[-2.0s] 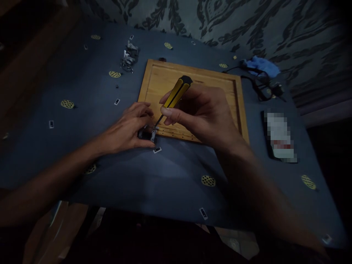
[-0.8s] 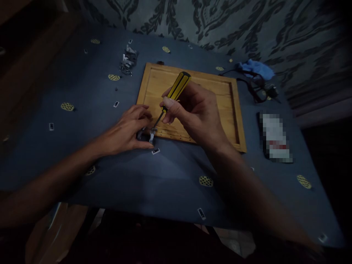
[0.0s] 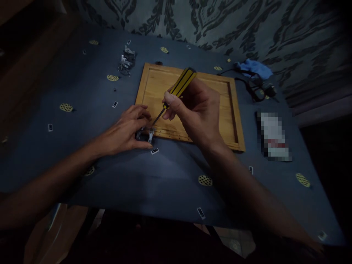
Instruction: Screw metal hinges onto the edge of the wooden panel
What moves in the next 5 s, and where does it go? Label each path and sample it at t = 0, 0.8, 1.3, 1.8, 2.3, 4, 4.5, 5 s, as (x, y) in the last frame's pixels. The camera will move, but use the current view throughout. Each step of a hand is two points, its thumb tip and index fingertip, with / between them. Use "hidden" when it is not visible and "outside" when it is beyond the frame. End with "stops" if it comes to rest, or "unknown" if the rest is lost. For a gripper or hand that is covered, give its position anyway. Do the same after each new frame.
yellow and black screwdriver: (176, 92) (169, 100) (164, 107) (167, 104) (165, 106) (170, 102) (162, 104) (166, 102)
right hand: (162, 90)/(171, 99) (151, 107)/(169, 113) (144, 117)/(166, 120) (148, 113)/(166, 117) (143, 113)/(152, 115) (145, 125)/(146, 113) (147, 115)/(157, 116) unknown

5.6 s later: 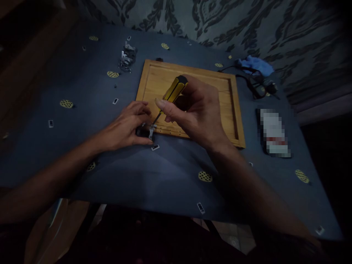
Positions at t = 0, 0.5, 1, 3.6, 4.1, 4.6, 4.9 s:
yellow and black screwdriver: (171, 95) (169, 97) (178, 88) hidden (167, 102) (168, 99) (169, 97)
right hand: (148, 100)/(169, 106) (151, 113)/(161, 108) (153, 96)/(170, 101) unknown

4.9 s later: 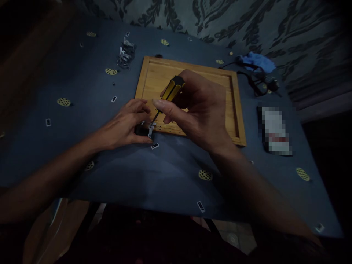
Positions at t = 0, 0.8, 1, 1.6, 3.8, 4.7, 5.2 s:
yellow and black screwdriver: (169, 94) (172, 92) (170, 94) (167, 99) (181, 110) (164, 100) (161, 101)
right hand: (147, 102)/(171, 106) (147, 100)/(171, 104) (147, 99)/(171, 106) (145, 110)/(156, 107) (161, 117)/(145, 83) (156, 101)/(151, 83) (151, 104)/(149, 93)

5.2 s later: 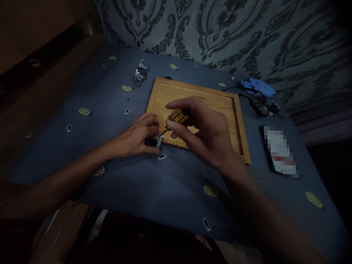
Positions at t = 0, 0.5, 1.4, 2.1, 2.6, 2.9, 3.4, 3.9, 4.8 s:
yellow and black screwdriver: (174, 120) (175, 119) (183, 116) (176, 120) (176, 121) (178, 116) (185, 113) (180, 116) (178, 119)
right hand: (166, 121)/(165, 112) (162, 124)/(173, 123) (172, 111)/(182, 118) (164, 130)/(166, 125) (160, 130)/(171, 128) (162, 121)/(176, 126) (170, 113)/(183, 120) (164, 117)/(179, 124) (162, 131)/(176, 130)

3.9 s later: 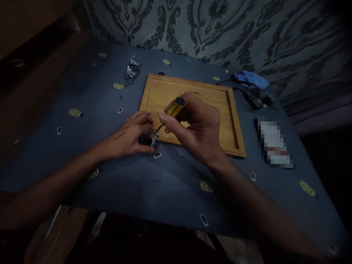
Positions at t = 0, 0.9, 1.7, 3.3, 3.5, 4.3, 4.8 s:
yellow and black screwdriver: (171, 112) (169, 116) (178, 107) hidden (170, 115) (179, 107) (174, 111)
right hand: (154, 114)/(171, 121) (151, 129)/(168, 127) (158, 108)/(175, 119) unknown

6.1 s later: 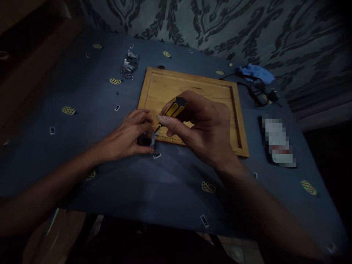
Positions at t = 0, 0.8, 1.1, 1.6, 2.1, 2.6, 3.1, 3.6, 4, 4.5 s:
yellow and black screwdriver: (171, 111) (174, 110) (171, 110) (170, 112) (170, 112) (170, 112) (169, 112) (180, 106) (172, 109) (172, 111)
right hand: (152, 116)/(169, 122) (156, 112)/(172, 117) (154, 114)/(168, 119) (153, 119)/(163, 118) (153, 120)/(166, 120) (151, 118)/(165, 120) (153, 118)/(163, 120) (159, 108)/(178, 114) (157, 111)/(169, 117) (157, 113)/(167, 117)

